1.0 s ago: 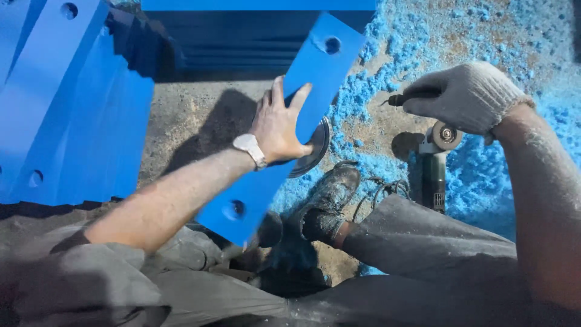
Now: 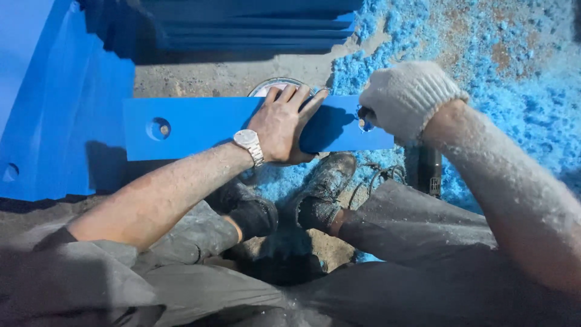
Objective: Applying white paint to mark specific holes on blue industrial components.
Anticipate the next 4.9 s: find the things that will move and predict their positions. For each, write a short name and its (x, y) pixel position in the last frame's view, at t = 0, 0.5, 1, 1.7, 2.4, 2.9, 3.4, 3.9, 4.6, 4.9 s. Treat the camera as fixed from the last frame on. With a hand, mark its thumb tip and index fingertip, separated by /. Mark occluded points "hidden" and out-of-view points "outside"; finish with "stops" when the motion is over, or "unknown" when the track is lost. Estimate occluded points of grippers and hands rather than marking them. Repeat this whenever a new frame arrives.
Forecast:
blue plastic plate with two holes: (261, 125) (260, 128) (262, 128) (260, 133) (249, 135) (96, 123) outside (26, 49) stops
blue plastic plate with two holes: outside outside outside outside outside outside outside outside (267, 38) (269, 112)
black-handled deburring tool: (366, 114) (385, 103) (387, 133) (361, 111) (406, 92) (382, 109) (372, 118) (366, 125) (402, 108) (403, 102)
left hand: (310, 162)/(323, 89) (307, 162)/(324, 89) (305, 159)/(323, 90) (310, 162)/(322, 88) (295, 166)/(307, 91) (166, 137)/(147, 61) (101, 52)/outside (238, 29)/outside (266, 84)/(261, 11) (268, 151)/(260, 81)
right hand: (368, 118)/(378, 111) (382, 104)/(402, 107) (386, 137)/(405, 145) (364, 112)/(382, 108) (408, 100)/(421, 88) (386, 120)/(389, 106) (372, 127)/(375, 119) (366, 135)/(366, 121) (403, 117)/(398, 104) (408, 111)/(401, 94)

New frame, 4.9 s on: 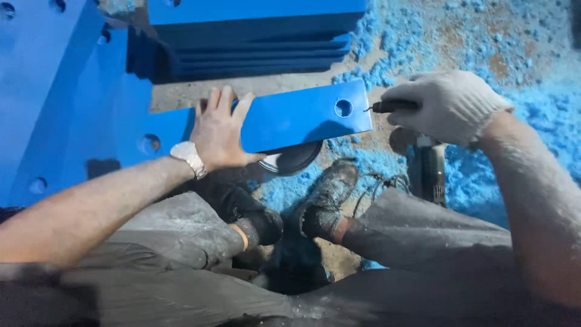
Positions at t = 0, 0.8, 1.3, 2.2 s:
blue plastic plate with two holes: (249, 125) (259, 132) (259, 132) (252, 133)
black-handled deburring tool: (390, 106) (379, 113) (375, 107) hidden
left hand: (261, 160)/(250, 93) (298, 160)/(307, 95) (300, 160)/(306, 94) (311, 165)/(311, 94)
right hand: (394, 115)/(388, 98) (378, 116)/(384, 115) (376, 111)/(389, 110) (371, 125)/(380, 129)

